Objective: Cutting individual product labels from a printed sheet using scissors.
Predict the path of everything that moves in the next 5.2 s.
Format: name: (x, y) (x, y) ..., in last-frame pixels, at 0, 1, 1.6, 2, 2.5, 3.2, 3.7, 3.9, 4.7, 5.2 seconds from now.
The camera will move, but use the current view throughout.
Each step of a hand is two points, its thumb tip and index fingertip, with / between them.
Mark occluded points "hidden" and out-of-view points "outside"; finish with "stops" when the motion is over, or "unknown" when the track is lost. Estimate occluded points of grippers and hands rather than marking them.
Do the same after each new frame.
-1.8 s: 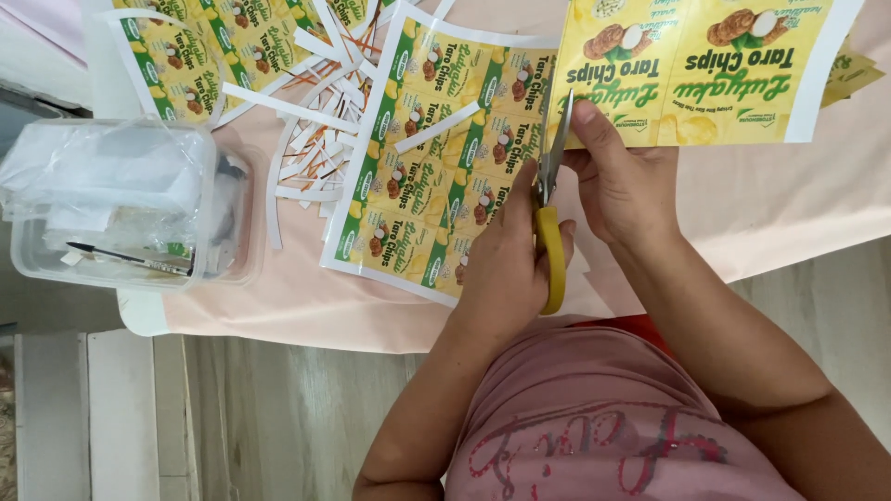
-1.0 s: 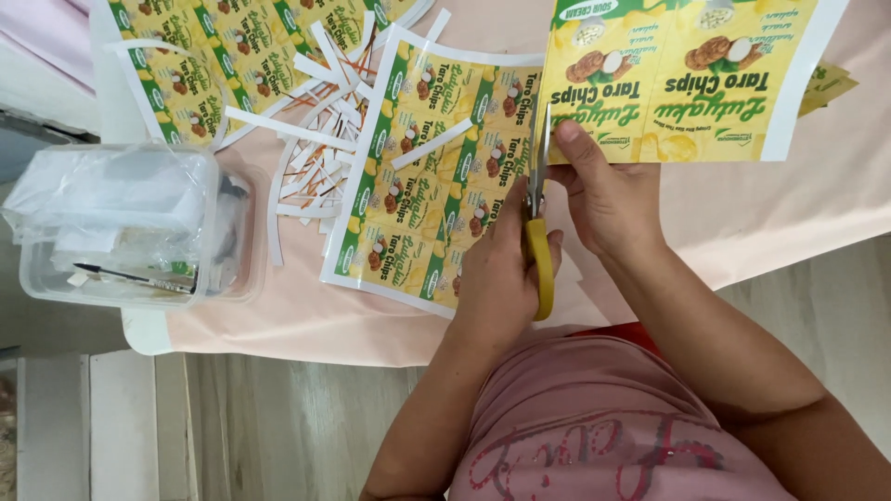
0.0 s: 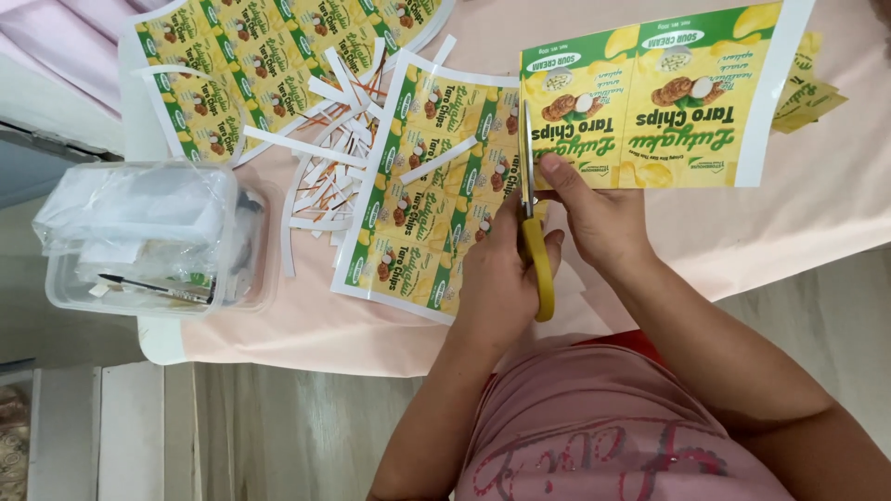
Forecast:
yellow-handled scissors: (532, 220) (524, 214) (523, 208) (463, 183) (425, 158) (515, 219) (532, 230) (533, 227) stops
taro chips label with white margin: (692, 100) (668, 122) (656, 130) (641, 107) (484, 87) (529, 51) (510, 78) (503, 90) (507, 90) (512, 91)
yellow taro chips label: (578, 111) (560, 132) (554, 141) (549, 136) (565, 137) (628, 56) (614, 86) (610, 98) (616, 96) (620, 97)
left hand: (564, 234)/(523, 191) (554, 228)/(511, 172) (548, 222)/(507, 169) (492, 187)/(485, 172) (476, 165)/(445, 156) (546, 242)/(520, 194) (555, 256)/(519, 197) (553, 252)/(519, 190) (559, 255)/(525, 190) (559, 253)/(527, 190)
right hand: (547, 171)/(558, 153) (531, 189)/(542, 169) (531, 190)/(533, 184) (541, 181)/(554, 169) (589, 142)/(578, 107) (626, 88)/(640, 81) (576, 135)/(598, 110) (572, 144)/(589, 121) (575, 142)/(595, 119) (578, 143)/(599, 118)

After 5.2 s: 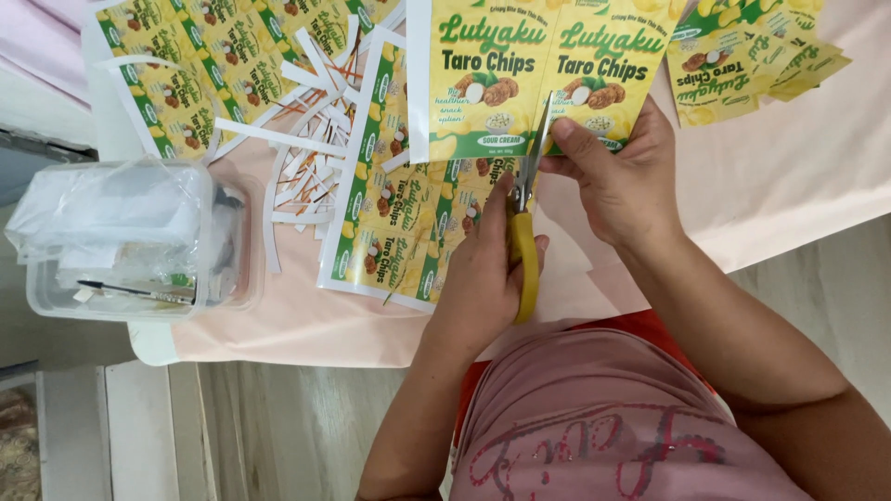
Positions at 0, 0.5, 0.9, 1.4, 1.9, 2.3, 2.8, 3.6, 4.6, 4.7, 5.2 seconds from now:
yellow-handled scissors: (522, 213) (524, 212) (523, 205) (526, 197) (517, 217) (511, 234) (500, 239) (497, 246) (504, 232) (502, 228) (391, 175)
taro chips label with white margin: (487, 70) (489, 66) (478, 79) (479, 76) (471, 108) (490, 125) (483, 143) (481, 146) (473, 153) (467, 151) (466, 129)
yellow taro chips label: (603, 71) (610, 66) (598, 73) (601, 73) (582, 104) (594, 148) (572, 169) (570, 177) (568, 186) (565, 187) (557, 187)
left hand: (544, 241)/(510, 175) (546, 240)/(515, 178) (549, 232)/(511, 176) (552, 221)/(515, 171) (537, 224)/(518, 213) (514, 251)/(512, 221) (488, 268)/(497, 234) (481, 275)/(489, 250) (513, 255)/(487, 264) (505, 261)/(474, 283) (446, 170)/(404, 151)
right hand: (560, 123)/(582, 95) (563, 120)/(581, 92) (548, 125)/(572, 105) (547, 120)/(570, 100) (554, 144)/(588, 59) (584, 100)/(541, 85) (560, 135)/(532, 102) (559, 141)/(534, 102) (554, 148)/(527, 113) (551, 150)/(521, 114) (547, 154)/(527, 112)

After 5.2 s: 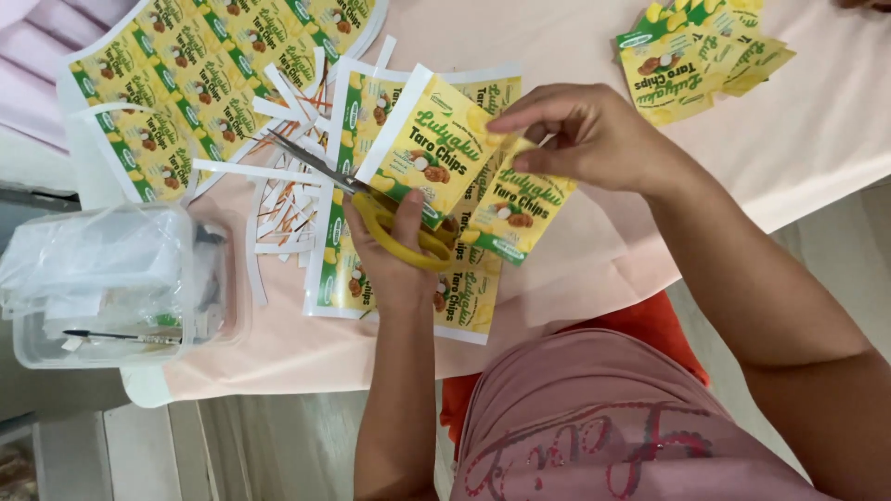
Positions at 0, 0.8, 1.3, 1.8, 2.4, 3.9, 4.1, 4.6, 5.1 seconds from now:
yellow-handled scissors: (365, 199) (409, 161) (498, 221) (505, 224) (503, 222) (496, 212) (492, 209) (484, 207) (478, 198)
taro chips label with white margin: (434, 147) (513, 188) (544, 79) (547, 80) (550, 80) (533, 97) (529, 107) (516, 120) (511, 128)
yellow taro chips label: (522, 199) (666, 66) stops
left hand: (417, 190)/(377, 174) (453, 191)/(413, 124) (526, 240)/(479, 179) (533, 246)/(483, 183) (533, 244)/(484, 183) (521, 231)/(480, 179) (520, 232)/(472, 174) (512, 222)/(463, 165) (506, 213)/(457, 162)
right hand: (514, 166)/(489, 127) (511, 196)/(480, 166) (527, 105)/(553, 80) (530, 107)/(542, 99) (530, 108)/(550, 80) (507, 123)/(527, 101) (504, 135)/(523, 122) (487, 146)/(505, 138) (481, 157)/(496, 154)

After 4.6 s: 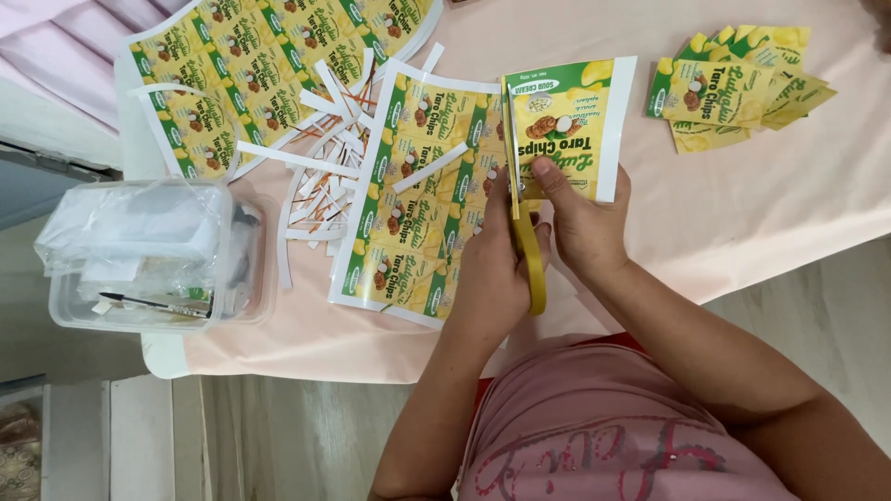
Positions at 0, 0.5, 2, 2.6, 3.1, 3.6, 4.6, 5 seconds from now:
yellow-handled scissors: (521, 213) (515, 204) (504, 218) (515, 217) (514, 215) (514, 217) (505, 206) (501, 204)
taro chips label with white margin: (561, 132) (554, 140) (570, 79) (568, 86) (564, 86) (566, 83) (544, 102) (535, 113)
left hand: (548, 229)/(503, 171) (543, 220)/(497, 168) (534, 241)/(492, 175) (539, 241)/(497, 176) (537, 240)/(494, 176) (537, 242)/(503, 181) (532, 225)/(496, 186) (532, 221)/(487, 178)
right hand: (530, 155)/(548, 149) (522, 164)/(536, 163) (535, 120)/(550, 104) (530, 126)/(537, 106) (529, 129)/(537, 111) (525, 128)/(531, 116) (522, 118)/(526, 133) (515, 130)/(519, 142)

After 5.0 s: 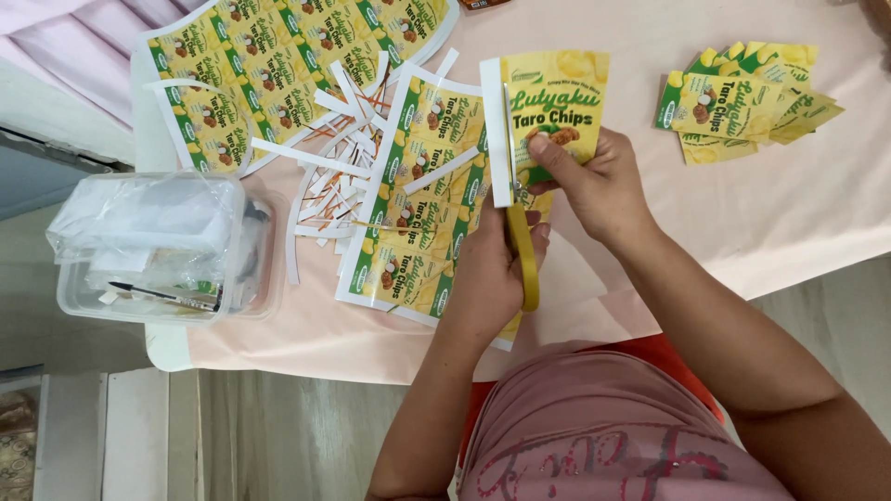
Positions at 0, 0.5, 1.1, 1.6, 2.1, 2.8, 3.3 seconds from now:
yellow-handled scissors: (515, 207) (513, 206) (503, 196) (404, 169) (455, 230) (363, 180) (375, 161)
taro chips label with white margin: (554, 118) (548, 129) (534, 137) (642, 75) (736, 80) (736, 80) hidden
printed sheet of eight labels: (450, 205) (450, 205) (450, 205) (450, 205) (450, 205) (436, 185) hidden
left hand: (546, 225)/(501, 182) (541, 218)/(496, 177) (536, 217)/(516, 195) (434, 169)/(436, 155) (456, 265)/(461, 209) (375, 209)/(347, 164) (393, 198)/(364, 145)
right hand: (531, 136)/(534, 147) (526, 146)/(527, 155) (516, 161)/(520, 171) (631, 105)/(679, 49) (626, 137)/(638, 95) (500, 171)/(500, 107) unknown

